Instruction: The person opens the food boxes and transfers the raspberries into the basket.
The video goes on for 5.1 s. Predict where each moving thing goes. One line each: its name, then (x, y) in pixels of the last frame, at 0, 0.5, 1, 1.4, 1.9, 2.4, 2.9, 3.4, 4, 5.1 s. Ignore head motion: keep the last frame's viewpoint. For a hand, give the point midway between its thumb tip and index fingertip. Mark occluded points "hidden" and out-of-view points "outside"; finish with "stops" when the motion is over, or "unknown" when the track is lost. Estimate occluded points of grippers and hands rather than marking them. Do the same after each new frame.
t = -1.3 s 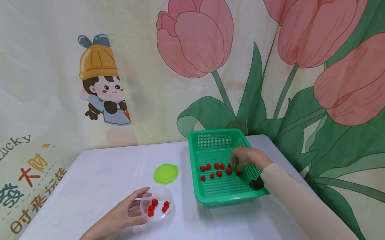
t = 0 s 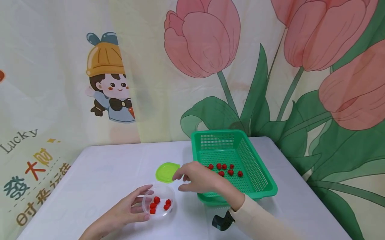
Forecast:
red raspberry: (152, 211) (152, 211) (152, 211) (152, 211) (153, 211) (153, 210) (173, 185) (205, 172) (211, 183) (210, 190)
right hand: (167, 183) (149, 199) (146, 206) (144, 208) (144, 209) (144, 207) (164, 185) (196, 172) (201, 181) (200, 182)

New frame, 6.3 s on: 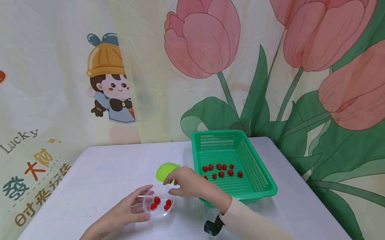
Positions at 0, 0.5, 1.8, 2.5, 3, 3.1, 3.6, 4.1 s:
red raspberry: (153, 206) (153, 206) (154, 210) (153, 210) (154, 206) (157, 201) (188, 176) (215, 172)
right hand: (157, 187) (148, 196) (144, 205) (142, 208) (146, 204) (149, 200) (178, 177) (204, 171)

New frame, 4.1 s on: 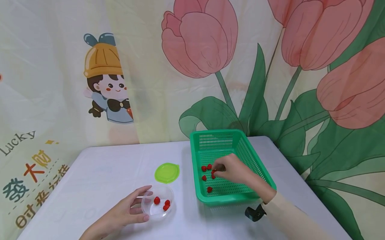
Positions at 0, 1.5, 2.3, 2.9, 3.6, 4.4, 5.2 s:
red raspberry: (214, 173) (217, 187) stops
right hand: (203, 172) (206, 186) (204, 178) (178, 175) (150, 194) (147, 199) (148, 202)

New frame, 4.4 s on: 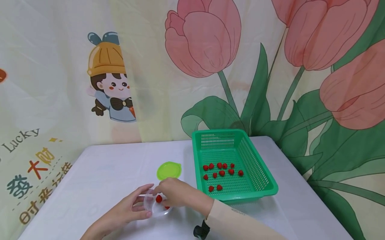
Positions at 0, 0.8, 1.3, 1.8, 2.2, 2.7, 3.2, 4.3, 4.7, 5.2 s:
red raspberry: (159, 199) (159, 200) (159, 201) (166, 194) (195, 174) (222, 172) (226, 178) (226, 186) stops
right hand: (149, 197) (150, 201) (150, 202) (156, 193) (185, 174) (210, 170) (214, 176) (214, 183) (215, 183) (213, 174)

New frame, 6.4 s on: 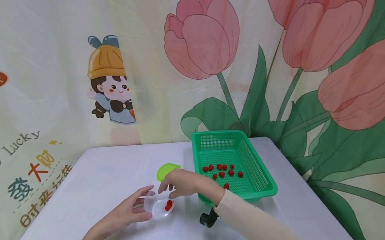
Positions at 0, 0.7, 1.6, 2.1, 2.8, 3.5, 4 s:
red raspberry: (168, 208) (168, 208) (167, 209) (167, 209) (166, 207) (196, 177) (228, 174)
right hand: (156, 194) (154, 202) (155, 206) (156, 207) (154, 205) (185, 177) (216, 173)

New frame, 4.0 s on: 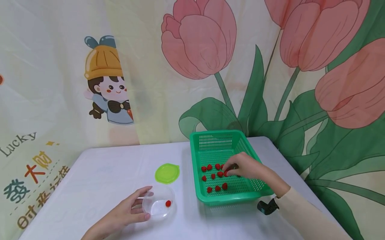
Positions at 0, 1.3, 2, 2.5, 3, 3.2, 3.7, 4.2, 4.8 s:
red raspberry: (226, 173) (232, 185) stops
right hand: (214, 173) (220, 183) (221, 180) (205, 171) (174, 174) (164, 180) (156, 192) (153, 198) (153, 203)

